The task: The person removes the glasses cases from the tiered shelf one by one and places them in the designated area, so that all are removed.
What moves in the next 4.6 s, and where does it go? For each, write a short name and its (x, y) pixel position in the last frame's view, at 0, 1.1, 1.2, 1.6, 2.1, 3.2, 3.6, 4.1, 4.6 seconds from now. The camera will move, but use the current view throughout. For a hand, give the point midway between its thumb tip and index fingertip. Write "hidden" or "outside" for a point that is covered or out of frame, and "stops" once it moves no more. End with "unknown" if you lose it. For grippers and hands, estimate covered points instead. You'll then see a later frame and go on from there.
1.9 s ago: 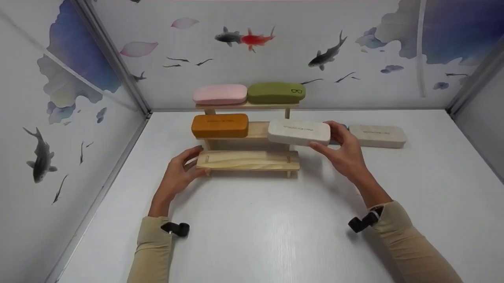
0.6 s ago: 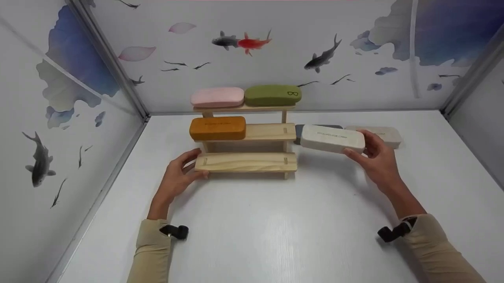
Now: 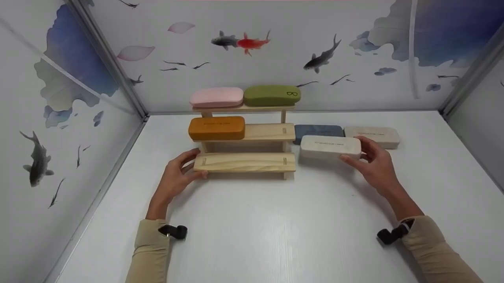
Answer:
right hand: (351, 148) (340, 147) (341, 148) (340, 154) (341, 151) (343, 150) (344, 145) (341, 144) (329, 144)

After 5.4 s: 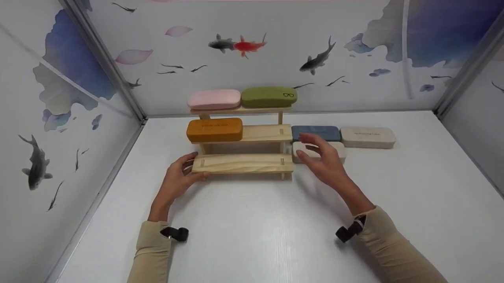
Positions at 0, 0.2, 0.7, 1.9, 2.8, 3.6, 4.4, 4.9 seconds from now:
right hand: (301, 144) (293, 144) (282, 141) (253, 134) (243, 131) (237, 129) (235, 130) (235, 134)

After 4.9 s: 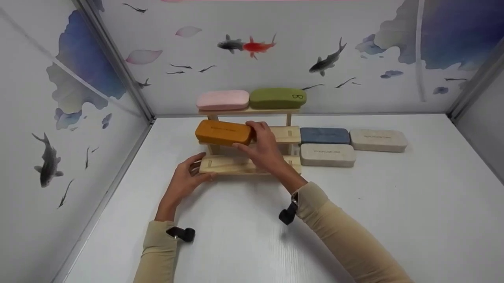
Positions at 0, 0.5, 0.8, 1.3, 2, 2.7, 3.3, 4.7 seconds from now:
orange glasses case: (224, 133) (234, 134) (243, 133) (256, 147) (281, 154) (313, 148) (327, 144) (360, 142)
right hand: (244, 135) (255, 136) (265, 137) (280, 149) (304, 156) (336, 153) (350, 147) (383, 146)

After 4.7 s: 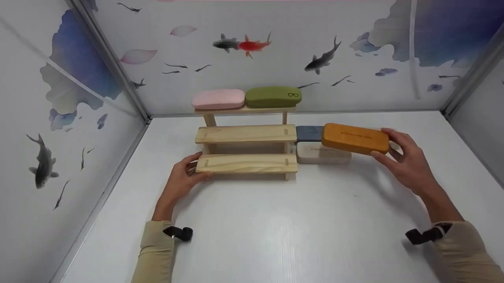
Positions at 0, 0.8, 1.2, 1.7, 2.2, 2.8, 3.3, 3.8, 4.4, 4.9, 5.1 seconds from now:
orange glasses case: (355, 139) (377, 148) (388, 151) (386, 156) (383, 156) stops
right hand: (378, 143) (398, 150) (412, 153) (409, 156) (404, 157) (402, 156) (401, 154) (403, 151) (380, 142) (357, 142) (348, 141)

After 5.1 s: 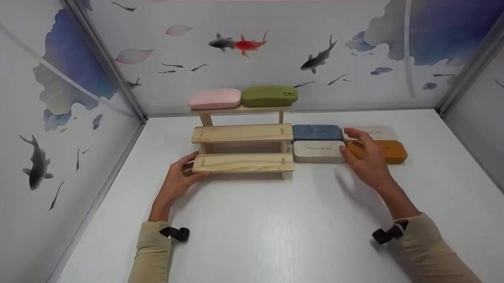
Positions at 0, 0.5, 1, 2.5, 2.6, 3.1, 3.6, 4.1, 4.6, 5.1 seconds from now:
green glasses case: (269, 96) (269, 96) (269, 96) (269, 96) (269, 96) (270, 96) (271, 95) (273, 95) (279, 99) (285, 105)
right hand: (344, 140) (324, 135) (309, 130) (296, 97) (295, 97) (292, 97) (292, 98) (294, 100) (302, 104) (308, 110)

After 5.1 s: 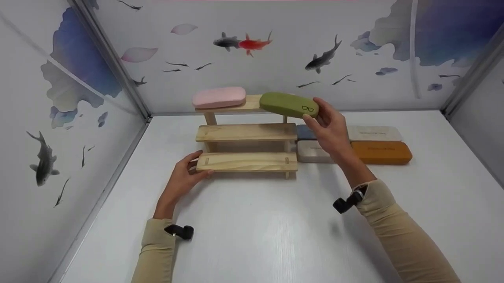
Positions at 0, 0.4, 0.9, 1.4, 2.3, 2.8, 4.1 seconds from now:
green glasses case: (289, 105) (294, 112) (300, 126) (310, 137) (330, 152) (329, 161) (326, 172)
right hand: (312, 109) (318, 117) (326, 129) (335, 140) (356, 154) (354, 161) (348, 172)

